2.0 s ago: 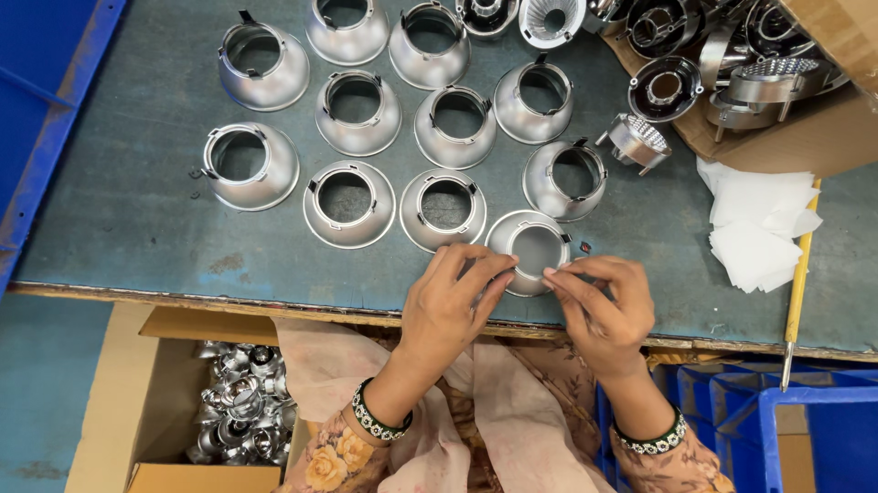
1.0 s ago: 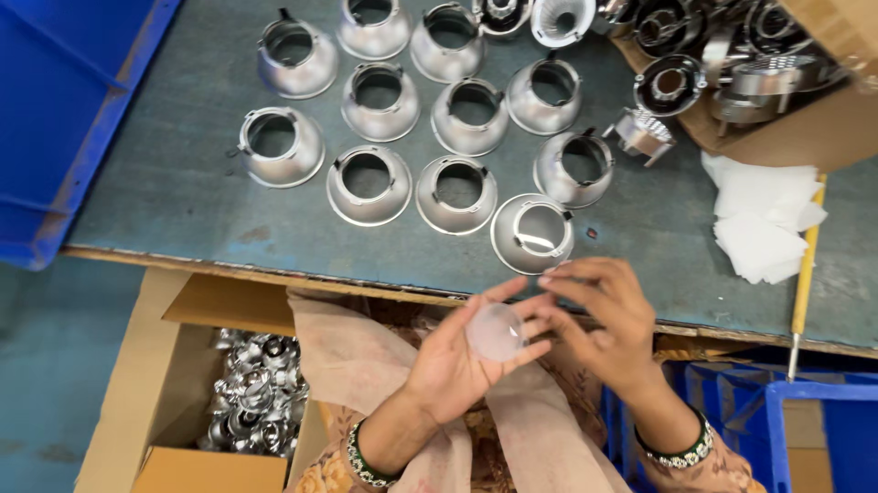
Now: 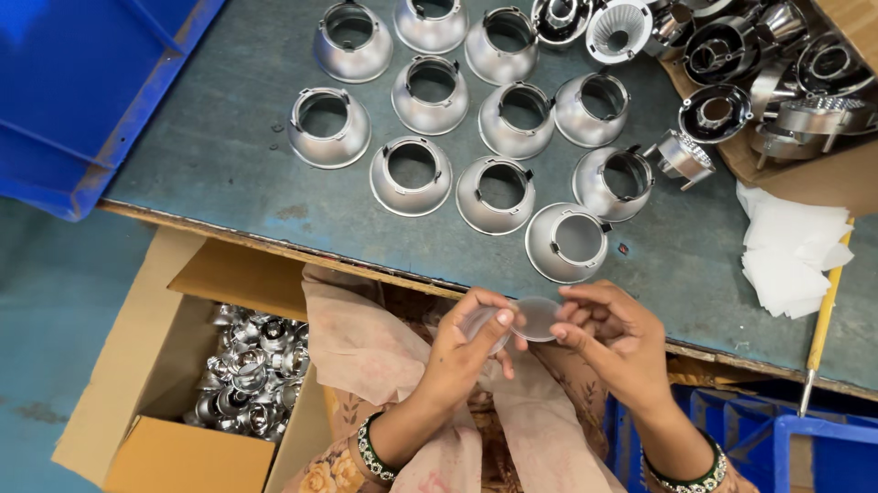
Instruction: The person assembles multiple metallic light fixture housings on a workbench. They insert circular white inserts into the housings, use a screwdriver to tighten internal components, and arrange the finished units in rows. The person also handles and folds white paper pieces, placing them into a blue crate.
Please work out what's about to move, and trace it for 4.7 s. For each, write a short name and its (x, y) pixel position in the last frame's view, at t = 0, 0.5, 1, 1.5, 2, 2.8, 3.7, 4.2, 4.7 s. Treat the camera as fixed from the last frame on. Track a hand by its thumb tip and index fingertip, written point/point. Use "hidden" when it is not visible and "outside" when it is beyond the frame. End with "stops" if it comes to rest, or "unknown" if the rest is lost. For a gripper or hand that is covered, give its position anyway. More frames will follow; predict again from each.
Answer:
translucent round disc: (536, 318) (555, 256) (519, 183) (509, 188) (508, 185) stops
translucent round disc: hidden hidden hidden hidden hidden hidden hidden (464, 261) (490, 301)
left hand: (506, 315)/(512, 310) (509, 284)/(510, 267) (502, 229)/(486, 182) (500, 222)/(478, 186) (500, 221)/(478, 187) (499, 221)/(477, 187) (500, 220)/(477, 186) (450, 233)/(480, 219) (472, 283)/(518, 264)
right hand: (562, 326)/(565, 294) (594, 246)/(592, 242) (524, 155)/(511, 152) (513, 169)/(496, 163) (539, 176)/(511, 157) (521, 210)/(507, 166) (526, 232)/(518, 201) (520, 258)/(523, 211) (531, 291)/(527, 252)

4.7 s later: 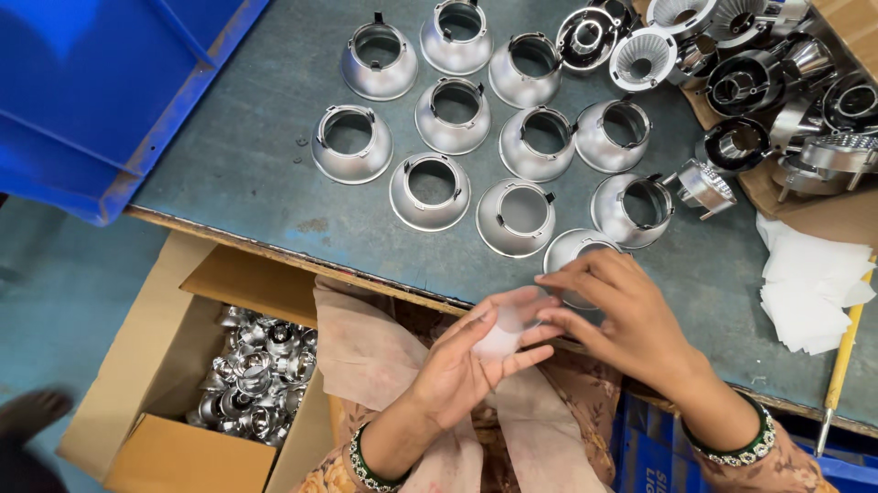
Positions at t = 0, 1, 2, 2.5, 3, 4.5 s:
translucent round disc: (505, 326) (491, 175) (451, 182) (445, 184) (440, 186) (432, 179)
left hand: (488, 307)/(534, 290) (392, 257)/(396, 245) (451, 229)/(408, 166) (450, 228)/(407, 167) (448, 231)/(406, 170) (372, 253)/(421, 232)
right hand: (547, 318)/(545, 279) (526, 171)/(520, 159) (469, 164)/(465, 154) (464, 167)/(453, 150) (496, 188)/(460, 172) (464, 213)/(458, 208)

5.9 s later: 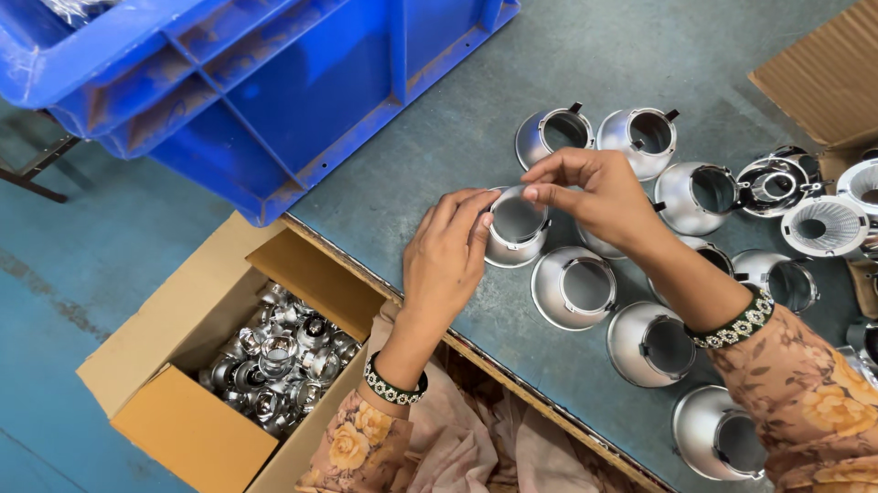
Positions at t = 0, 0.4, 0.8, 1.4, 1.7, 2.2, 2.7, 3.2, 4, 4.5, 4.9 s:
translucent round disc: hidden hidden hidden hidden hidden hidden hidden hidden (564, 346) (638, 427) (643, 382)
left hand: (491, 216)/(495, 196) (492, 223)/(496, 196) (523, 268)/(497, 198) (523, 266)/(494, 198) (523, 267)/(494, 199) (523, 267)/(491, 193) (522, 264)/(501, 207) (521, 263)/(501, 213) (485, 284)/(588, 298) (613, 419)/(647, 389) (643, 439)/(657, 364)
right hand: (530, 195)/(526, 183) (528, 199)/(527, 187) (529, 199)/(527, 188) (531, 196)/(527, 187) (529, 199)/(528, 189) (533, 209)/(523, 186) (529, 208)/(519, 186) (556, 213)/(525, 196) (572, 382)/(570, 324) (660, 435)/(664, 418) (685, 404)/(681, 359)

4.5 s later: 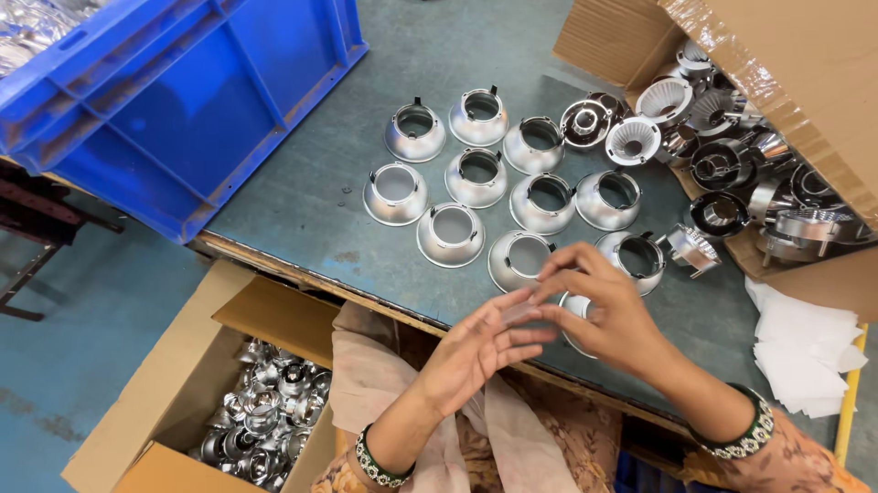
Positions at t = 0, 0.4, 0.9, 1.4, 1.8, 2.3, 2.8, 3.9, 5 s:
translucent round disc: (520, 314) (516, 278) (529, 138) (496, 147) (484, 158) (486, 160) (483, 159) (483, 158) (511, 142)
left hand: (491, 308)/(528, 288) (519, 318)/(511, 256) (474, 164)/(459, 152) (466, 188)/(469, 129) (478, 202)/(473, 127) (478, 203)/(472, 131) (479, 202)/(472, 135) (477, 199)/(470, 140) (518, 220)/(524, 155)
right hand: (538, 315)/(535, 298) (548, 284)/(540, 253) (551, 145)/(548, 119) (513, 153)/(502, 124) (503, 161)/(492, 136) (503, 168)/(492, 140) (502, 169)/(496, 149) (480, 177)/(492, 159) outside

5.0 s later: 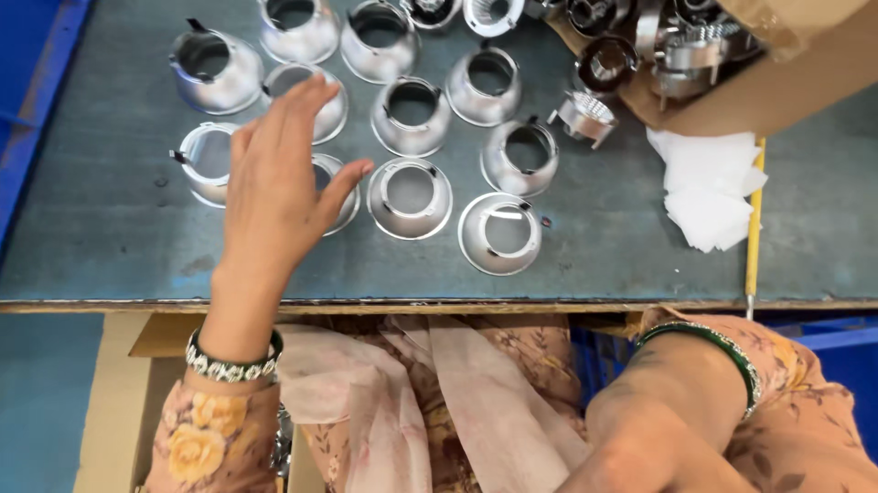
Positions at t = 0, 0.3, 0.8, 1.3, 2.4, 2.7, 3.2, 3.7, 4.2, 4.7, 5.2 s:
bunch of white paper pieces: (709, 223) (709, 223) (709, 223) (709, 223) (640, 243) (629, 232) (602, 254) (615, 271) (627, 291) (689, 291) (689, 287)
stack of white paper squares: (708, 200) (708, 200) (708, 200) (708, 200) (629, 188) (650, 185) (669, 228) (688, 228) (680, 229) (738, 226) (775, 181)
left hand: (364, 173)/(325, 92) (413, 215)/(390, 146) (481, 341)/(477, 328) (487, 346)/(486, 330) (490, 348)/(493, 326) (499, 352)/(502, 328) (593, 290)/(561, 228) (598, 289)/(568, 257) (604, 291)/(582, 283) (641, 290)/(617, 288) (627, 287)/(600, 283)
right hand: (583, 482)/outside (679, 359)/(734, 391) (692, 247)/(679, 254) (670, 202)/(733, 168) (604, 220)/(633, 170) (621, 204)/(637, 184) (626, 250)/(635, 229) (660, 238)/(673, 212) (658, 231)/(666, 215) (728, 232)/(713, 208) (795, 177)/(782, 150)

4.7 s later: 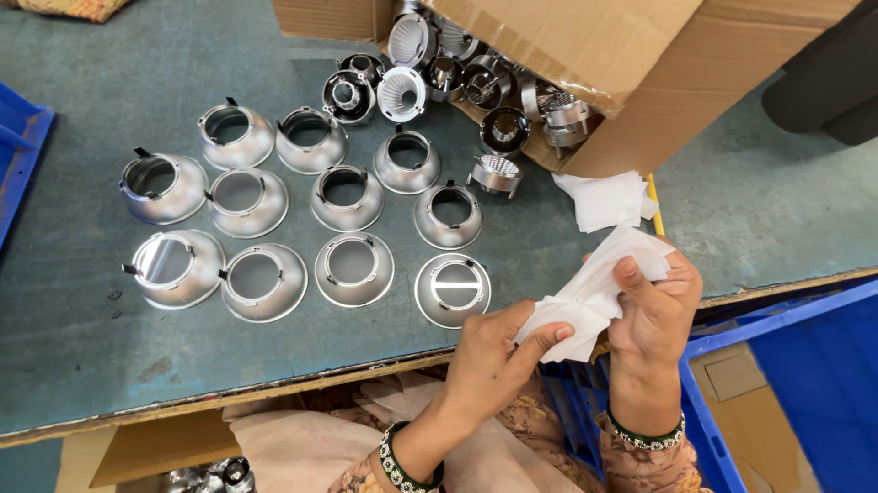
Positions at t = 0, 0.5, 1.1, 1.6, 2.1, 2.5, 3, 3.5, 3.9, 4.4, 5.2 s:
bunch of white paper pieces: (562, 329) (577, 324) (584, 263) (570, 287) (464, 285) (433, 297) (424, 307) (397, 292) (392, 293) (383, 291) (379, 298)
stack of white paper squares: (620, 264) (655, 220) (668, 221) (589, 226) (534, 246) stops
left hand: (566, 328)/(552, 328) (563, 326)/(544, 325) (572, 265)/(551, 248) (555, 278)/(553, 270) (449, 290)/(449, 261) (402, 310)/(423, 283) (407, 304)/(421, 267) (397, 289)/(397, 267) (405, 283)/(396, 252) (385, 287)/(376, 254) (387, 288)/(386, 255)
right hand: (629, 266)/(619, 246) (680, 211)/(668, 190) (692, 215)/(681, 198) (585, 215)/(593, 191) (502, 303)/(509, 283) (489, 274)/(487, 264) (481, 261)/(470, 249) (469, 273)/(465, 249) (461, 260)/(461, 243) (459, 274)/(456, 255) (447, 273)/(449, 264)

